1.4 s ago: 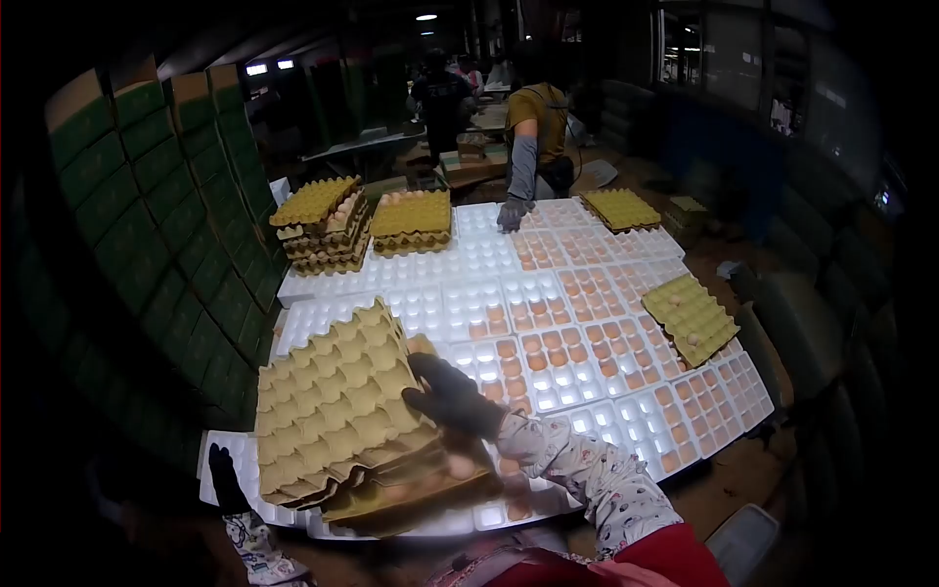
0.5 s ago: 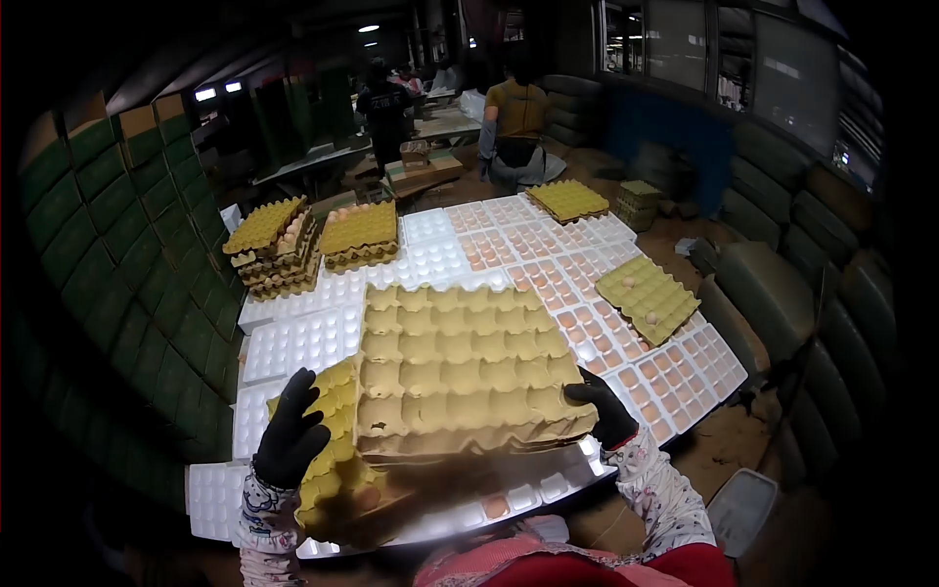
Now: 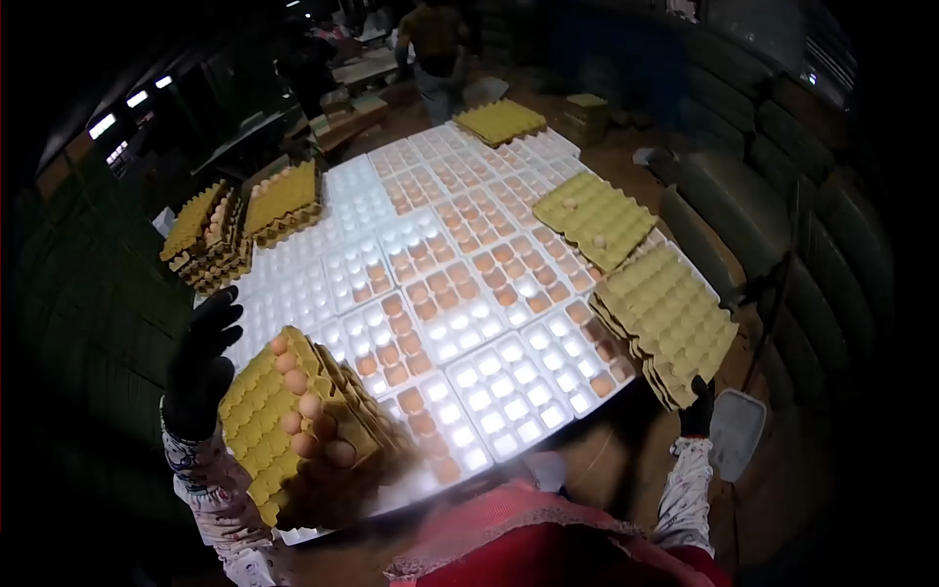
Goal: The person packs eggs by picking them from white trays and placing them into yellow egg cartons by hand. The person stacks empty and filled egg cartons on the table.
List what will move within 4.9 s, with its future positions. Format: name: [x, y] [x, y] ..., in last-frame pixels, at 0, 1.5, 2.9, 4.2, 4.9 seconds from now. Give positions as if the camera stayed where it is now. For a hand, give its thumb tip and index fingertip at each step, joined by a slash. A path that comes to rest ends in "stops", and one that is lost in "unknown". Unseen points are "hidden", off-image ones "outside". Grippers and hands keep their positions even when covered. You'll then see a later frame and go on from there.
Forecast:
handful of brown eggs: hidden [295, 491] [262, 459] hidden hidden
handful of brown eggs: hidden [310, 439] [295, 407] [507, 364] hidden
left hand: [228, 368]/[222, 305] [312, 503]/[290, 488] [265, 451]/[258, 432] [492, 421]/[491, 409] [299, 439]/[287, 424]
right hand: [699, 381]/[700, 357] [317, 470]/[325, 456] [308, 417]/[299, 397] [494, 356]/[494, 352] [294, 389]/[285, 376]

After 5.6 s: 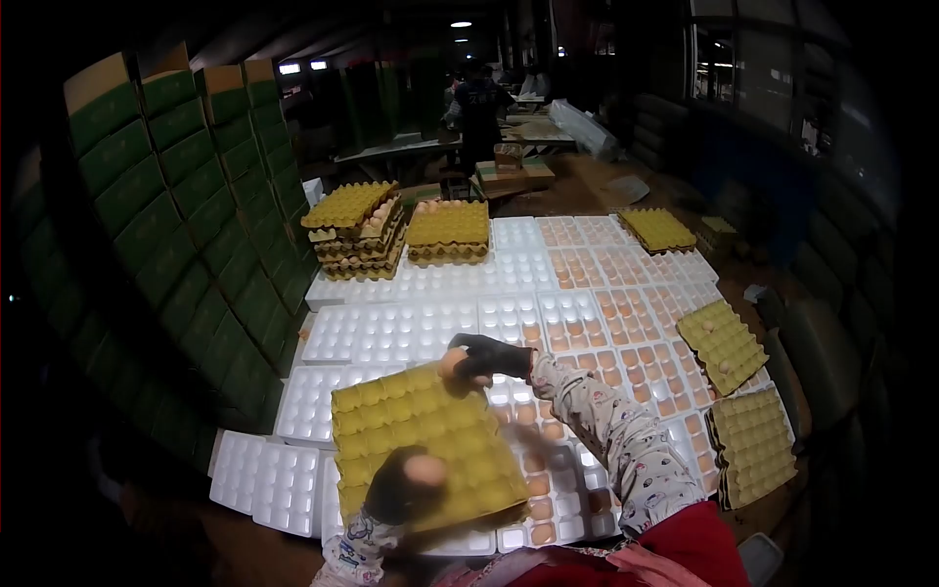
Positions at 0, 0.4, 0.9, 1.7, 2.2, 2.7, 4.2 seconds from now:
yellow egg carton: [425, 448] [425, 448] [425, 448] [425, 448] [425, 448] [723, 419] [752, 438]
brown egg: [424, 471] [439, 487] [490, 498] [630, 503] hidden hidden hidden
handful of brown eggs: [461, 365] [502, 378] [557, 393] [672, 473] hidden hidden hidden
left hand: [437, 486]/[421, 455] [460, 500]/[439, 476] [489, 509]/[481, 482] [630, 508]/[632, 494] [257, 505]/[235, 495] [706, 469]/[708, 441] [360, 534]/[349, 511]
right hand: [455, 373]/[448, 364] [455, 371]/[454, 355] [577, 368]/[544, 381] [668, 493]/[670, 474] [580, 494]/[575, 477] [733, 444]/[737, 431] [471, 503]/[466, 480]

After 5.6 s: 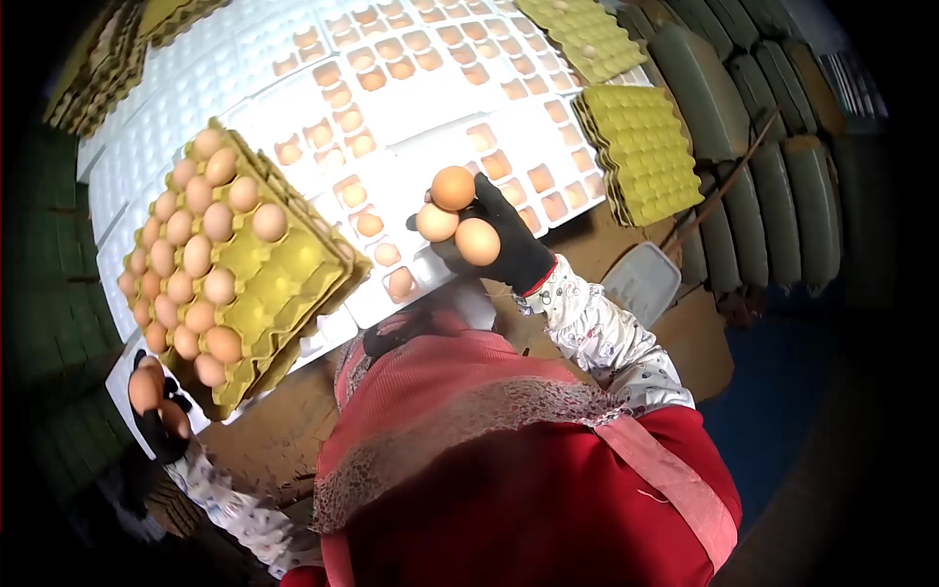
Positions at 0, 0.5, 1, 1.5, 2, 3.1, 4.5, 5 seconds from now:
handful of brown eggs: [456, 217] [577, 161] [537, 110] hidden hidden hidden hidden hidden
handful of brown eggs: [154, 399] [531, 147] [502, 92] hidden hidden hidden hidden hidden
handful of brown eggs: hidden hidden hidden [214, 281] [141, 329] [121, 345] [422, 104] hidden
handful of brown eggs: hidden hidden hidden [264, 209] [236, 171] [196, 161] [449, 73] [433, 57]
left hand: [146, 405]/[153, 367] [527, 166]/[536, 145] [504, 92]/[508, 86] [229, 298]/[200, 267] [156, 331]/[144, 310] [118, 335]/[109, 317] [415, 121]/[422, 96] [221, 164]/[219, 139]
right hand: [466, 188]/[436, 199] [570, 173]/[577, 155] [530, 108]/[531, 102] [329, 182]/[307, 163] [235, 172]/[234, 170] [208, 181]/[199, 147] [450, 91]/[439, 73] [431, 53]/[429, 48]

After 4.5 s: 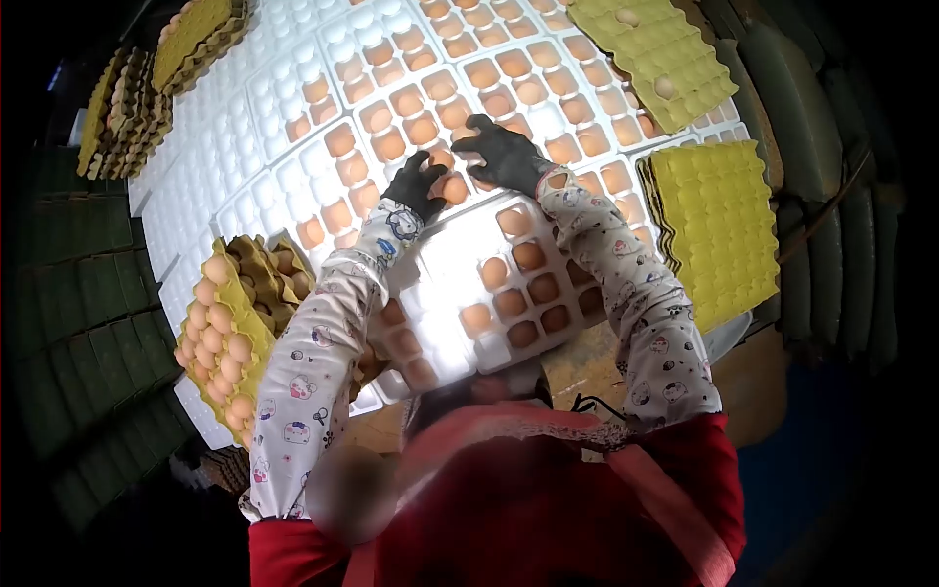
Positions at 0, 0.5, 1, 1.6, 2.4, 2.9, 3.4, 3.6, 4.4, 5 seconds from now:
handful of brown eggs: [469, 147] [446, 130] hidden hidden hidden hidden hidden hidden hidden hidden
handful of brown eggs: hidden hidden [210, 400] [175, 393] [170, 370] [160, 355] [404, 267] hidden hidden hidden
handful of brown eggs: hidden hidden [223, 362] [193, 386] [167, 381] [368, 317] [476, 249] hidden hidden hidden
left hand: [438, 201]/[445, 169] [219, 347]/[210, 322] [214, 409]/[200, 389] [185, 394]/[183, 385] [185, 382]/[167, 365] [164, 362]/[148, 336] [393, 285]/[403, 260] [420, 312]/[430, 291] [274, 423]/[263, 411] [242, 437]/[227, 424]
right hand: [473, 170]/[458, 146] [442, 125]/[439, 117] [235, 376]/[222, 351] [192, 401]/[192, 375] [160, 398]/[167, 368] [365, 322]/[358, 291] [458, 272]/[464, 243] [451, 302]/[452, 282] [248, 337]/[233, 318] [196, 349]/[188, 321]

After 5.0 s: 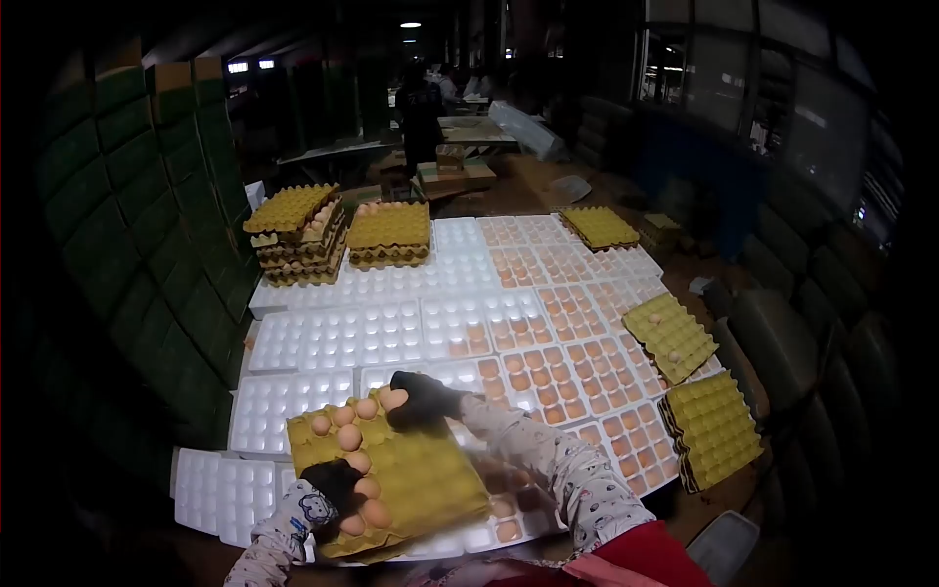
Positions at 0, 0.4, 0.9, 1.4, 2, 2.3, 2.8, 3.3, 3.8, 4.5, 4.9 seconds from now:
handful of brown eggs: [357, 462] [357, 461] [320, 462] [301, 430] [317, 412] [473, 372] [452, 383] hidden hidden hidden hidden
handful of brown eggs: [393, 398] [390, 392] [385, 383] [361, 391] [565, 381] [547, 389] [510, 354] [440, 341] hidden hidden hidden
handful of brown eggs: hidden hidden [363, 516] [363, 516] [363, 516] [363, 516] [363, 516] [363, 516] [369, 515] [338, 518] [356, 518]
left hand: [348, 507]/[339, 490] [324, 509]/[318, 495] [334, 459]/[335, 453] [308, 430]/[305, 414] [312, 420]/[310, 403] [466, 381]/[468, 364] [446, 396]/[458, 382] [422, 392]/[427, 375] [380, 523]/[368, 488] [345, 517]/[334, 505] [356, 536]/[347, 510]
right hand: [394, 413]/[392, 394] [384, 397]/[391, 386] [380, 393]/[373, 371] [355, 392]/[358, 389] [562, 386]/[553, 377] [546, 401]/[546, 385] [505, 364]/[502, 350] [430, 348]/[430, 342] [405, 389]/[406, 372] [357, 388]/[362, 381] [338, 438]/[343, 429]

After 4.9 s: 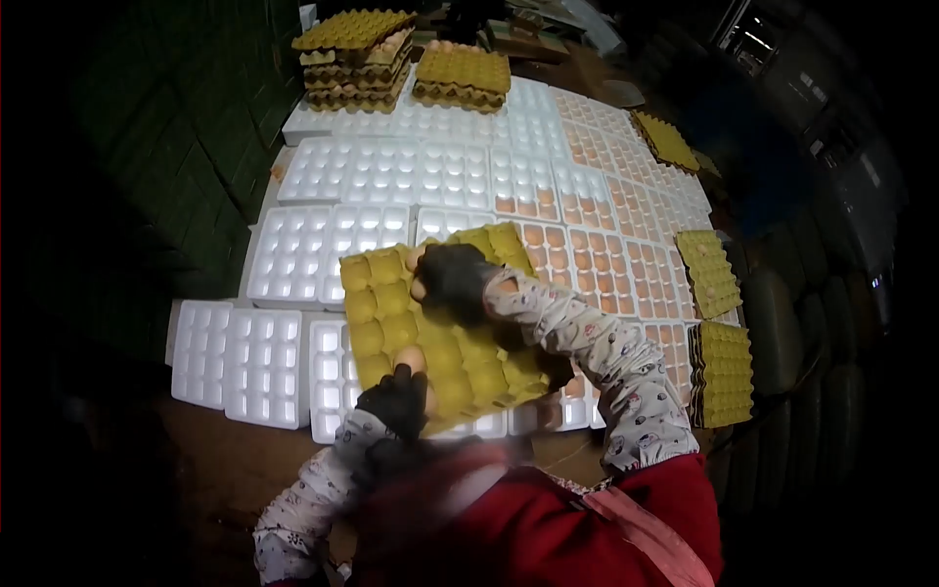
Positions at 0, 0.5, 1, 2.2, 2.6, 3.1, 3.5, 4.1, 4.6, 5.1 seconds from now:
yellow egg carton: [448, 326] [448, 326] [448, 326] [448, 326] [448, 326] [467, 320] [708, 315] [729, 375] stops
handful of brown eggs: [418, 390] [375, 380] [398, 353] [563, 172] hidden hidden hidden hidden hidden hidden
handful of brown eggs: [417, 274] [465, 259] [526, 240] [598, 172] hidden hidden hidden hidden hidden hidden
left hand: [424, 415]/[417, 382] [371, 375]/[376, 343] [421, 378]/[412, 339] [567, 176]/[567, 166] [561, 184]/[569, 177] [371, 413]/[380, 370] [414, 403]/[412, 371] [416, 429]/[423, 399] [401, 434]/[392, 403] [398, 403]/[389, 380]
right hand: [423, 289]/[426, 277] [428, 283]/[424, 265] [534, 247]/[517, 228] [598, 167]/[598, 167] [590, 230]/[585, 229] [542, 350]/[541, 325] [721, 388]/[727, 384] [635, 366]/[634, 354] [530, 407]/[535, 375] [529, 384]/[534, 359]

